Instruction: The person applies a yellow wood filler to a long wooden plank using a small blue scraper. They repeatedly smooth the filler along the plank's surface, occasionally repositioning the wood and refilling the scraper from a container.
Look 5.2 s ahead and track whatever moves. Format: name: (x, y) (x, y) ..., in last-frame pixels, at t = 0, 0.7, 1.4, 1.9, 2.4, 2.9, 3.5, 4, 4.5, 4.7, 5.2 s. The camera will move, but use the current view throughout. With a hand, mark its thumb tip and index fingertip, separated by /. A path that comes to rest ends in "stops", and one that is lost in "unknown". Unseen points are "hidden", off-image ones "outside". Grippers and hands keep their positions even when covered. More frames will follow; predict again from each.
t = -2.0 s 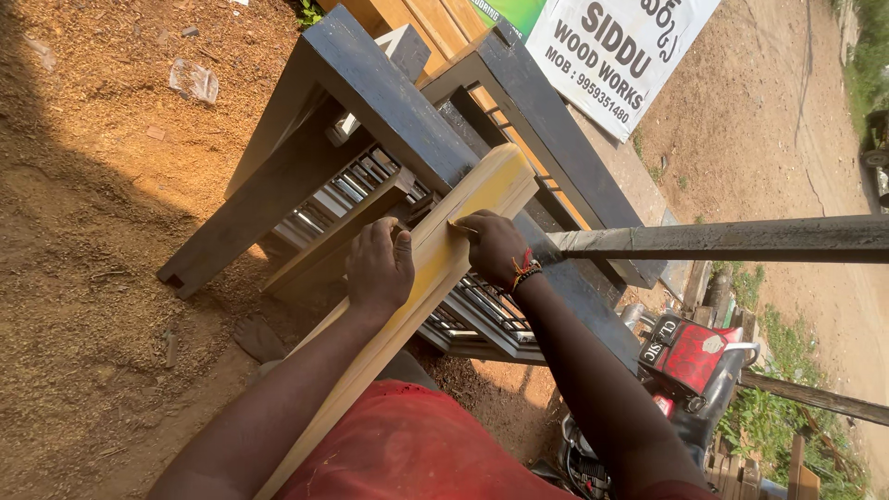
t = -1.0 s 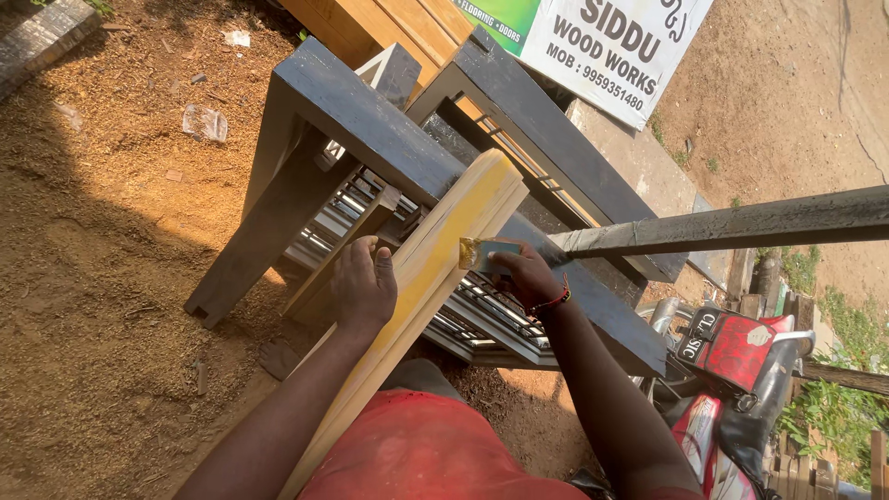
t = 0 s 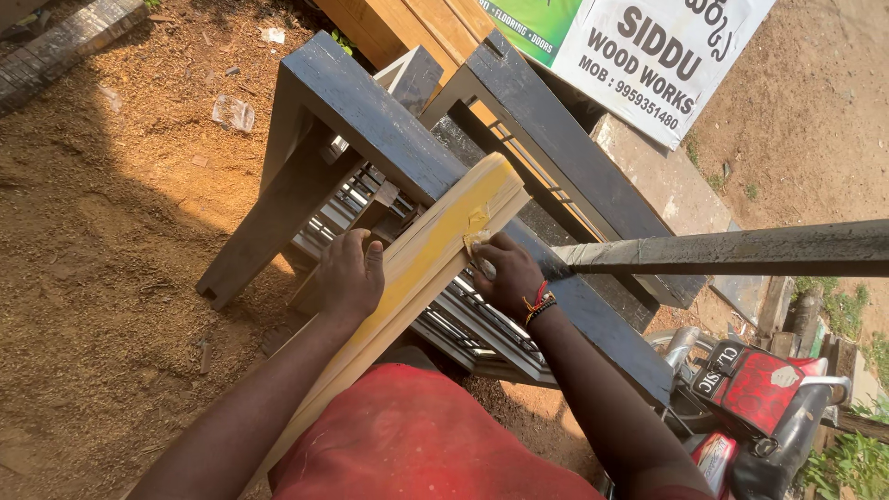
long wooden plank with yellow filler: (368, 337) (351, 355) (345, 363) (370, 340) (404, 316) (374, 331) (382, 328) (390, 320) (380, 331) (377, 337) (385, 325)
small blue scraper: (478, 250) (490, 206) (458, 251) (506, 328) (521, 308) (483, 233) (494, 215) (517, 204) (466, 223) (463, 223) (504, 183)
left hand: (379, 244)/(363, 233) (381, 246)/(367, 235) (399, 261)/(370, 230) (445, 268)/(432, 196) (487, 167)/(469, 127) (424, 195)/(407, 193) stops
right hand: (482, 274)/(475, 253) (496, 208)/(493, 201) (469, 252)/(465, 252) (524, 332)/(504, 321) (534, 315)/(518, 295) (486, 250)/(485, 236) (507, 225)/(493, 210) (530, 208)/(517, 196) (500, 238)/(476, 239) (491, 237)/(472, 243) (530, 192)/(514, 205)

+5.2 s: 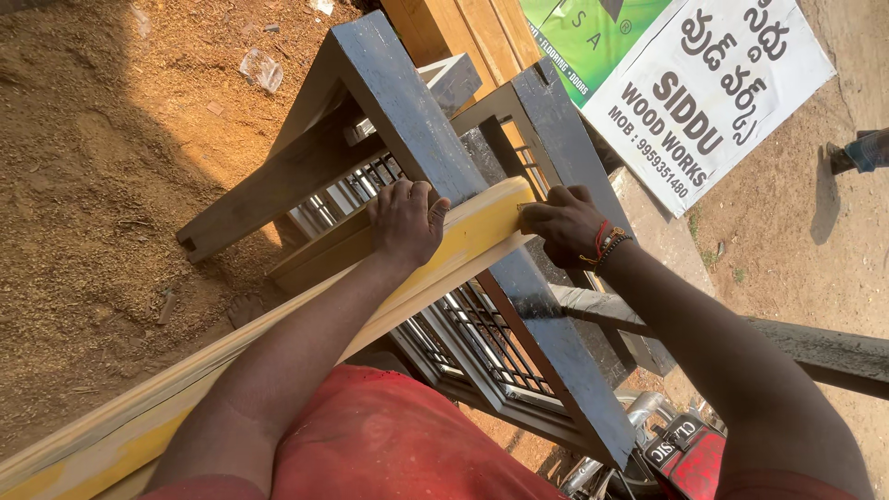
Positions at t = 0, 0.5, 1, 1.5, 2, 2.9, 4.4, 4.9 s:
long wooden plank with yellow filler: (369, 325) (368, 317) (357, 309) (402, 276) (386, 298) (328, 350) (367, 328) (379, 321)
small blue scraper: (525, 211) (578, 189) (509, 364) (529, 366) (511, 345) (464, 247) (514, 213) (533, 218)
left hand: (446, 200)/(425, 190) (453, 211)/(431, 186) (472, 262)/(501, 248) (526, 217)/(523, 200) (444, 194)/(432, 194) (422, 230)/(414, 224) (449, 211)/(439, 200) (441, 205)/(433, 197)
right hand: (548, 227)/(529, 236) (582, 214)/(570, 203) (509, 378)/(511, 356) (526, 381)/(532, 359) (530, 353)/(513, 330) (464, 274)/(463, 245) (519, 232)/(518, 213) (543, 234)/(528, 220)

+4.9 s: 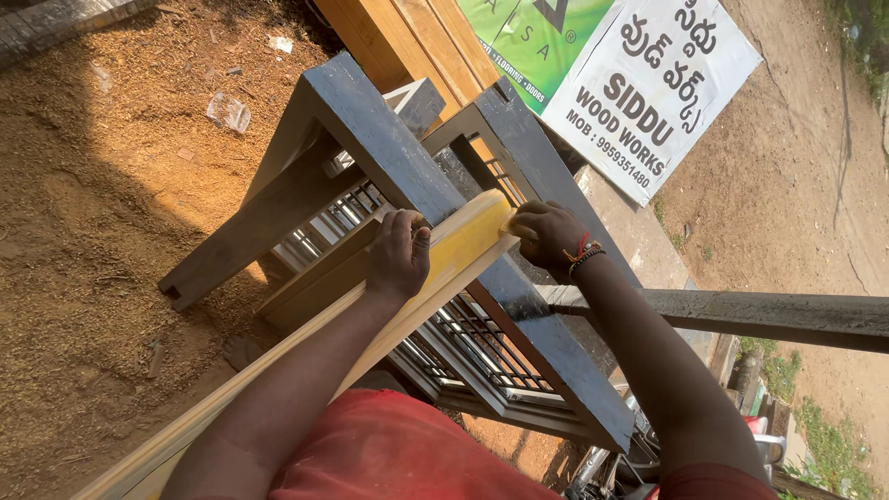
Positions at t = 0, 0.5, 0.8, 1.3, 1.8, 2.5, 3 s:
long wooden plank with yellow filler: (382, 340) (357, 361) (361, 360) (371, 351) (378, 341) (393, 310) (376, 335)
small blue scraper: (511, 226) (431, 257) (459, 243) (501, 204) (540, 254) (532, 323) (508, 218)
left hand: (427, 226)/(418, 218) (410, 221)/(409, 214) (411, 224)/(408, 213) (416, 227)/(409, 213) (440, 233)/(434, 218) (488, 181)/(468, 176) (419, 230)/(397, 218)
right hand: (522, 240)/(507, 228) (458, 270)/(444, 272) (481, 248)/(468, 254) (519, 219)/(510, 219) (543, 272)/(539, 246) (527, 337)/(528, 317) (513, 236)/(510, 212)

